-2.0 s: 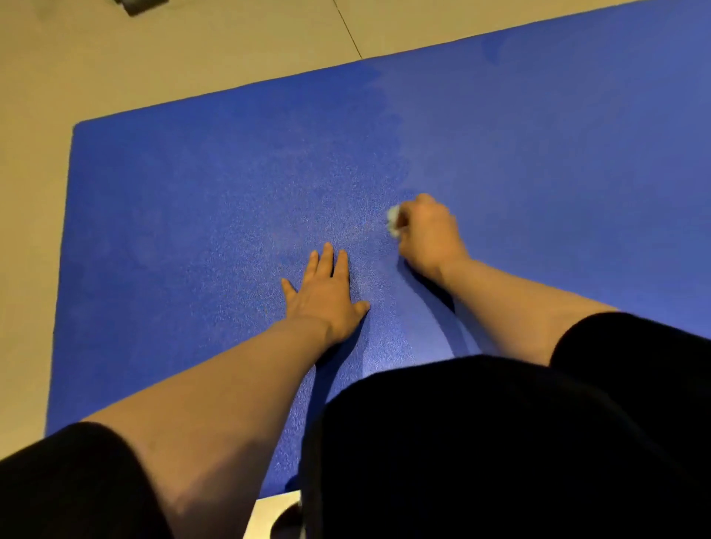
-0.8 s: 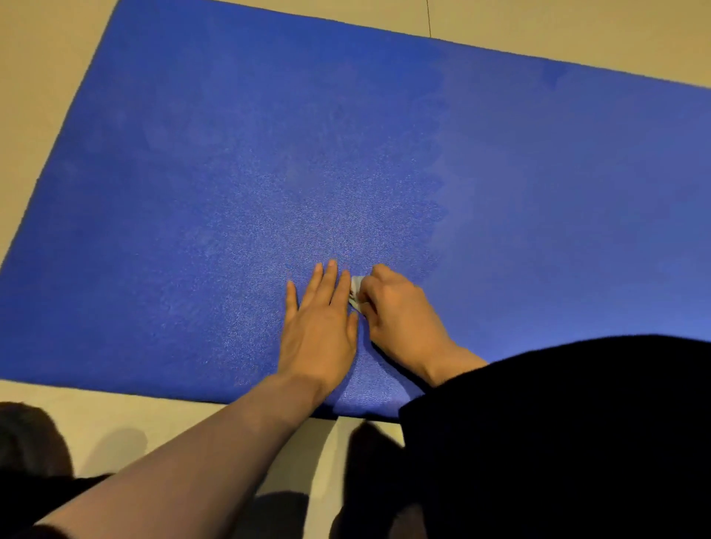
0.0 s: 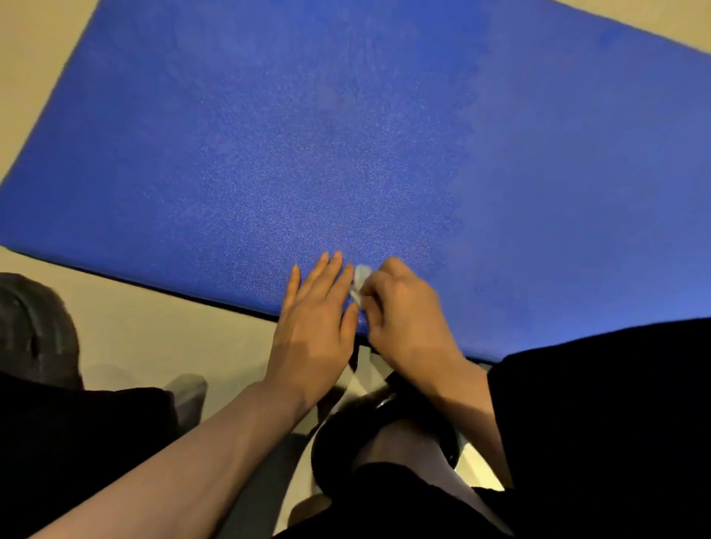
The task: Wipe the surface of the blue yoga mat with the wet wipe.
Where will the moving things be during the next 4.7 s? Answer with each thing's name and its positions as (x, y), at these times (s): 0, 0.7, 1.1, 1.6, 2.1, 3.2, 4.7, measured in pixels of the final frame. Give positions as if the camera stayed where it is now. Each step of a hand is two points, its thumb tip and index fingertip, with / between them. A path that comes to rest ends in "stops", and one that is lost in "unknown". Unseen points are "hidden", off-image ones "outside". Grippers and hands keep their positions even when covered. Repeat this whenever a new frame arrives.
white wet wipe: (361, 282) (416, 300) (423, 255) hidden (225, 261) (263, 300) (305, 240)
blue yoga mat: (394, 161) (394, 161) (430, 151) outside (368, 139) (329, 137) (329, 137)
left hand: (354, 299)/(350, 265) (372, 364)/(374, 296) (374, 290)/(406, 265) unknown
right hand: (365, 289)/(368, 288) (418, 298)/(421, 302) (422, 322)/(426, 286) unknown

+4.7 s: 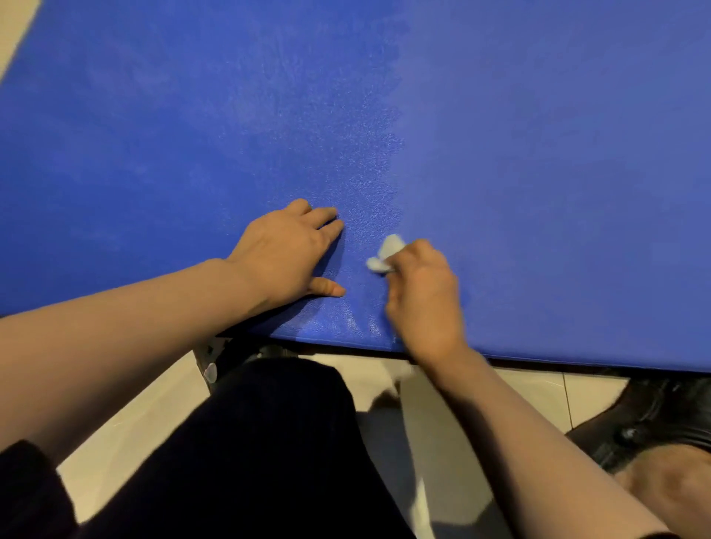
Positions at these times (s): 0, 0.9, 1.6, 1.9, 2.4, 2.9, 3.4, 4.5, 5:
white wet wipe: (387, 253) (402, 210) (369, 192) (359, 179) (372, 162) (401, 118) (420, 76) (403, 35) (410, 16)
left hand: (346, 288)/(345, 214) (347, 293)/(354, 224) (352, 236)/(347, 176) (355, 239)/(356, 174) (360, 231)/(362, 167) (359, 234)/(354, 177) (364, 170)/(355, 96) (370, 159)/(352, 99) (373, 95)/(350, 85)
right hand: (397, 271)/(391, 270) (414, 220)/(411, 223) (384, 208)/(380, 213) (362, 204)/(362, 209) (384, 179)/(385, 184) (411, 128)/(407, 137) (432, 84)/(428, 90) (415, 42)/(408, 46) (420, 13)/(418, 28)

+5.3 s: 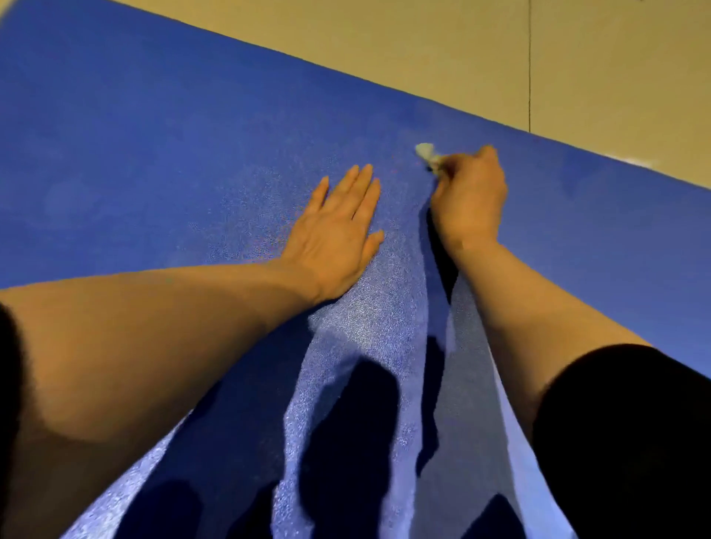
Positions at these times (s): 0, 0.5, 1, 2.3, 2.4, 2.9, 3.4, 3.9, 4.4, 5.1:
white wet wipe: (429, 157) (421, 124) (395, 86) (475, 142) (401, 147) (393, 181) (451, 210) (470, 258) (442, 325) (345, 448)
left hand: (379, 225)/(372, 173) (380, 230)/(370, 182) (376, 224)/(365, 178) (380, 223)/(369, 174) (380, 229)/(369, 178) (380, 225)/(368, 174) (387, 224)/(377, 172) (367, 297)/(372, 241) (319, 390)/(331, 326) (303, 525)/(329, 441)
right hand: (454, 166)/(446, 167) (435, 144)/(426, 142) (405, 97)/(400, 88) (488, 164)/(477, 160) (418, 164)/(412, 150) (411, 203)/(406, 194) (479, 229)/(469, 222) (485, 275)/(475, 288) (457, 347)/(449, 343) (367, 468)/(356, 448)

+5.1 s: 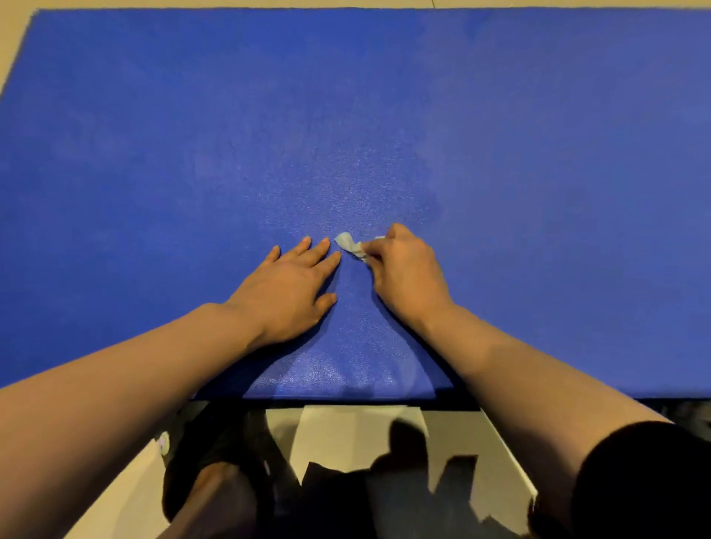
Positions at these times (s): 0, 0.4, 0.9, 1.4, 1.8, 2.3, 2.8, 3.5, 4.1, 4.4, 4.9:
white wet wipe: (352, 246) (349, 276) (390, 320) (430, 356) (413, 359) (435, 333) (472, 284) (415, 288) (467, 228) (407, 246) (436, 209)
left hand: (336, 290)/(340, 242) (327, 321)/(331, 270) (340, 350)/(348, 293) (359, 385)/(371, 320) (376, 385)/(393, 322) (381, 376)/(391, 311) (376, 380)/(390, 308) (383, 347)/(391, 284) (384, 352)/(394, 274) (385, 349)/(403, 264) (389, 279)/(391, 228)
right hand: (371, 250)/(362, 248) (368, 287)/(362, 290) (409, 330)/(408, 328) (446, 381)/(440, 379) (436, 386)/(432, 381) (452, 352)/(449, 350) (495, 297)/(488, 293) (439, 298)/(434, 296) (486, 237)/(480, 246) (431, 252)/(421, 247) (454, 219)/(449, 219)

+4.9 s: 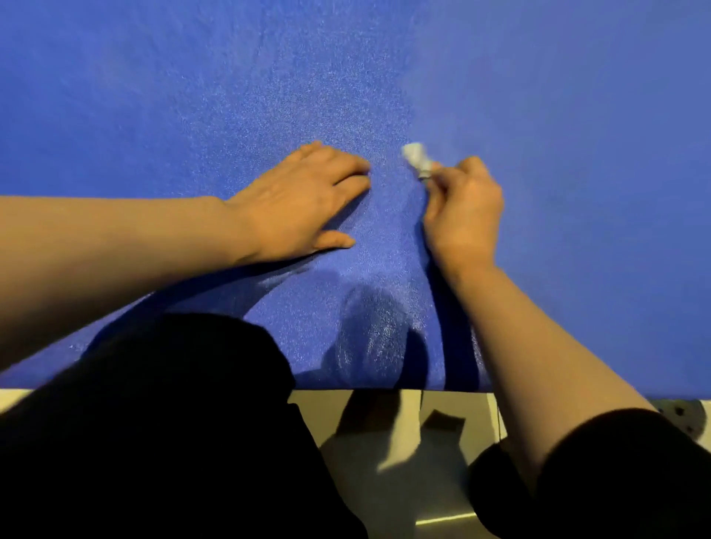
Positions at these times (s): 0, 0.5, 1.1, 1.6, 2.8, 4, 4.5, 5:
white wet wipe: (418, 160) (435, 103) (393, 83) (378, 52) outside outside outside outside
left hand: (352, 244)/(361, 180) (354, 234)/(347, 115) (366, 220)/(339, 123) (350, 126)/(347, 86) outside outside outside outside
right hand: (436, 176)/(430, 174) (452, 119)/(446, 129) (409, 96)/(406, 107) (401, 93)/(398, 80) outside outside outside outside

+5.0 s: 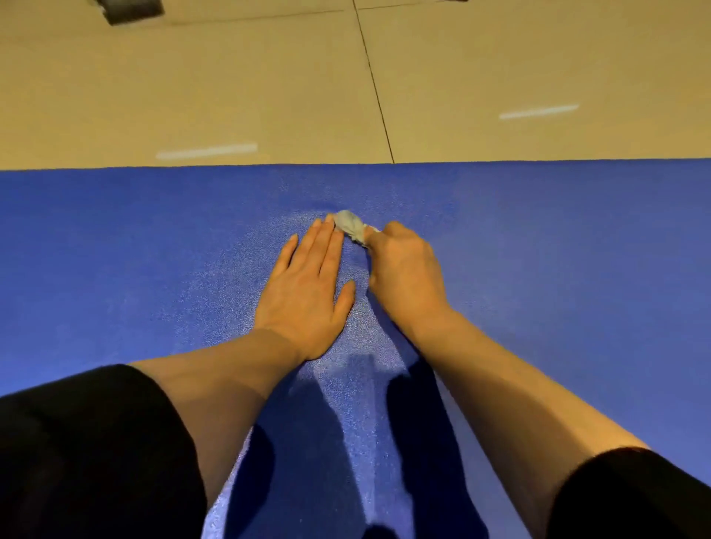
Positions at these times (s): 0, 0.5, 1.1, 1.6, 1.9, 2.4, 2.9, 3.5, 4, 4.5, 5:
white wet wipe: (351, 227) (359, 279) (433, 320) (434, 372) (352, 444) (365, 501) outside outside outside outside outside
left hand: (354, 277)/(336, 225) (346, 294)/(338, 245) (357, 431)/(343, 361) (355, 498)/(342, 423) (352, 518)/(340, 443) outside/(341, 475) outside outside outside outside outside
right hand: (380, 248)/(365, 219) (388, 300)/(374, 269) (454, 348)/(436, 313) (452, 400)/(446, 377) (369, 476)/(339, 429) (392, 532)/(365, 487) outside outside outside outside outside

